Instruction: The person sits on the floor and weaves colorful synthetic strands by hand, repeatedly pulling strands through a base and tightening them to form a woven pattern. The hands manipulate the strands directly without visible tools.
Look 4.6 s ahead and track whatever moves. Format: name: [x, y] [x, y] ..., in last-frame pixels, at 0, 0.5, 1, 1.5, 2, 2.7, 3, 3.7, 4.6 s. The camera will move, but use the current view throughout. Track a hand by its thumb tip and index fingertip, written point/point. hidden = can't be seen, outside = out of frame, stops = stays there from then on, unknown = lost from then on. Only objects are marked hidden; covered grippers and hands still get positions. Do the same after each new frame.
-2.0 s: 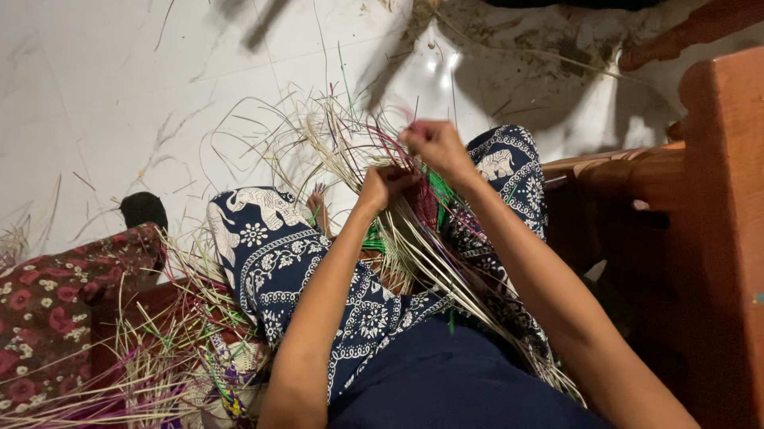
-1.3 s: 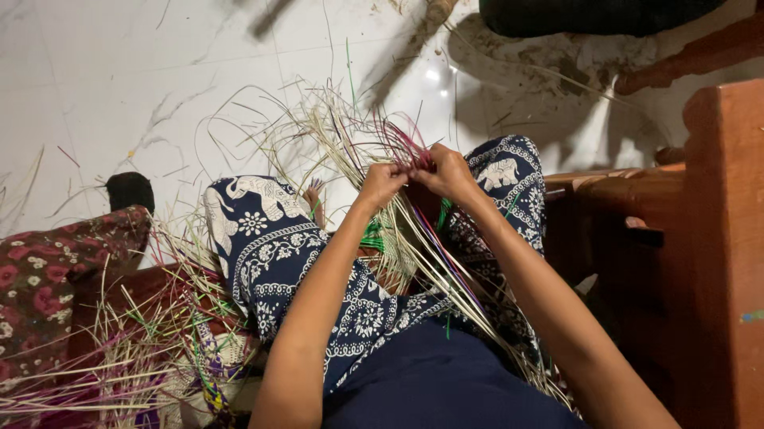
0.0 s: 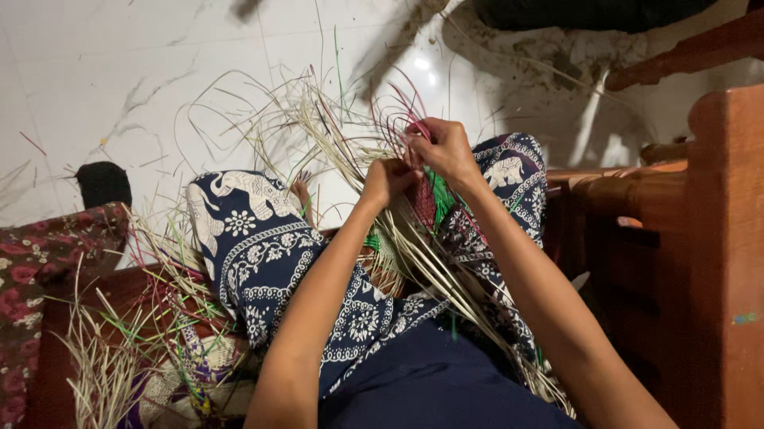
left hand: [415, 178]/[412, 179] [416, 174]/[411, 180] [418, 176]/[416, 178] [407, 164]/[413, 162] [410, 167]/[409, 172] [418, 169]/[414, 170] [416, 171]/[415, 167] [420, 169]/[406, 181] [421, 169]/[418, 168]
right hand: [409, 146]/[408, 147] [427, 164]/[424, 162] [426, 166]/[424, 169] [399, 159]/[400, 148] [406, 172]/[415, 167] [410, 146]/[417, 157] [418, 149]/[430, 147] [439, 173]/[448, 173] [412, 130]/[413, 130]

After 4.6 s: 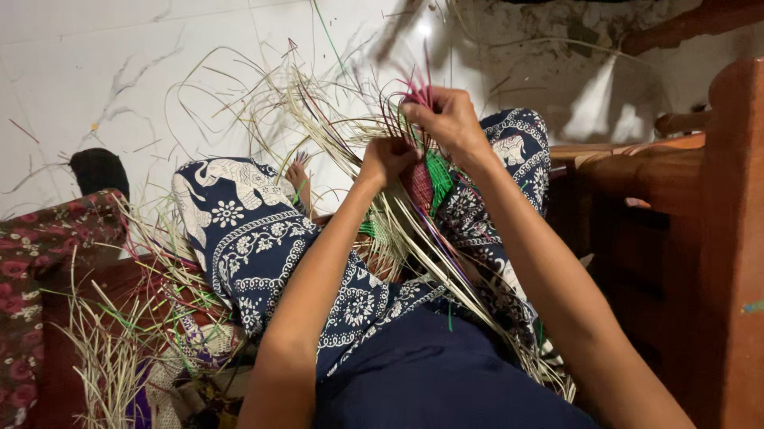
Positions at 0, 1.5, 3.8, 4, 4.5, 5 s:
woven piece of cream, magenta and green strands: [408, 203] [404, 202] [392, 193] [399, 185] [395, 197] [400, 210]
right hand: [408, 115]/[409, 114] [422, 146]/[432, 147] [540, 331]/[527, 326] [539, 369]/[527, 364] [540, 311]/[535, 301] [492, 195]/[487, 186]

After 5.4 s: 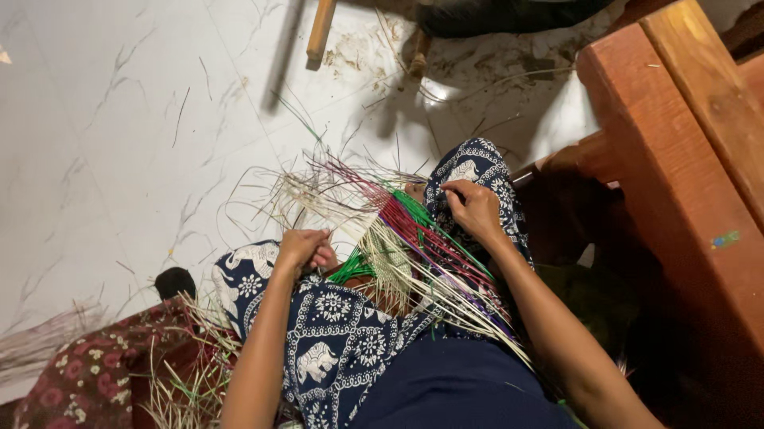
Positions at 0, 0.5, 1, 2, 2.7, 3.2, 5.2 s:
left hand: [329, 229]/[331, 241] [360, 209]/[368, 216] [255, 151]/[262, 151] [275, 222]/[260, 211] [285, 219]/[274, 210] [386, 192]/[385, 188] [387, 204]/[391, 191]
right hand: [449, 193]/[444, 187] [444, 193]/[439, 188] [443, 194]/[438, 188] [442, 193]/[439, 188] [440, 200]/[438, 195] [403, 212]/[399, 206] unknown

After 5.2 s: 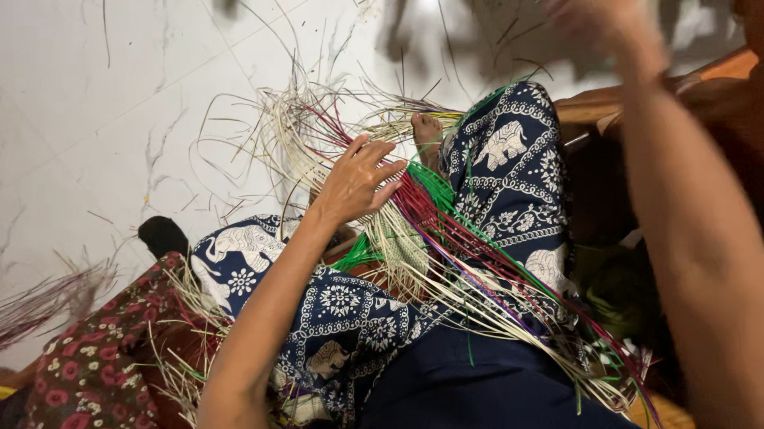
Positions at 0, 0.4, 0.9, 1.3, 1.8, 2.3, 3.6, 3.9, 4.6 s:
long green strand: hidden [449, 171] [427, 121] [347, 138] [371, 147] [277, 50] outside outside [380, 81]
left hand: [400, 184]/[405, 164] [400, 185]/[402, 166] [393, 162]/[387, 159] [392, 169]/[388, 151] [395, 160]/[392, 151] [399, 167]/[383, 161] [386, 138]/[384, 154] [390, 146]/[386, 158] [400, 167]/[387, 167]

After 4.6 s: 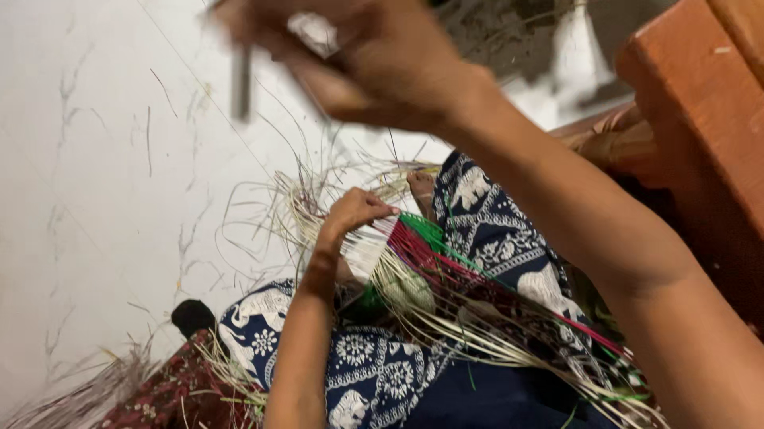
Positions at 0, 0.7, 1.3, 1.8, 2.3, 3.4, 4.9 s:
long green strand: [365, 142] [392, 206] [401, 136] [388, 189] [377, 237] stops
left hand: [396, 213]/[384, 214] [381, 204]/[372, 199] [386, 201]/[381, 197] [376, 223]/[385, 221] [345, 275]/[361, 278] [346, 282]/[354, 287] [299, 351]/[309, 345]

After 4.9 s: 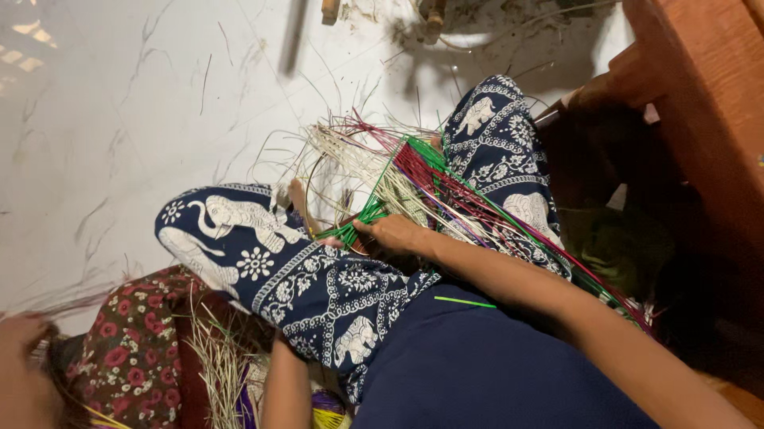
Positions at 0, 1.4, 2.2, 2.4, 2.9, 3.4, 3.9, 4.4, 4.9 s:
long green strand: [382, 179] [379, 179] [381, 173] [382, 175] [373, 179] [353, 178] [366, 175] [379, 171] [379, 171]
left hand: [297, 266]/[306, 267] [256, 343]/[261, 337] [246, 323]/[250, 311] [238, 334]/[251, 323] [347, 233]/[354, 227] [335, 226]/[340, 214] [275, 210]/[283, 205] [267, 226]/[221, 209] [340, 175]/[346, 176]
right hand: [379, 238]/[355, 219] [379, 237]/[350, 221] [384, 243]/[352, 218] [379, 237]/[350, 220] [359, 232]/[348, 217] [355, 146]/[357, 157] [360, 174]/[361, 184] [488, 66]/[489, 49] [428, 117]/[424, 116]

